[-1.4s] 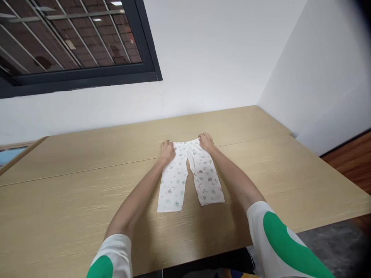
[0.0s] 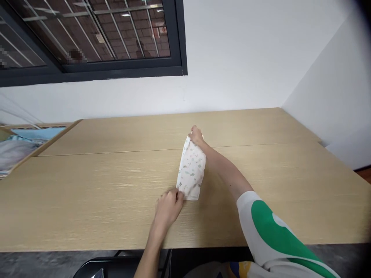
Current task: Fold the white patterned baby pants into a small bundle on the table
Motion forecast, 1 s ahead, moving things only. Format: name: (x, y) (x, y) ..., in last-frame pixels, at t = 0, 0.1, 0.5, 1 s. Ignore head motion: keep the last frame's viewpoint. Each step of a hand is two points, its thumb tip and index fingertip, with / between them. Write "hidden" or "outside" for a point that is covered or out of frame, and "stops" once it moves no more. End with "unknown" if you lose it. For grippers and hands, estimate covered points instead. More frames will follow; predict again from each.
left hand: (179, 192)/(181, 199) (176, 192)/(177, 198) (187, 197)/(189, 192) (178, 196)/(182, 191)
right hand: (191, 135)/(191, 130) (189, 135)/(189, 131) (177, 149)/(174, 146) (194, 195)/(194, 193)

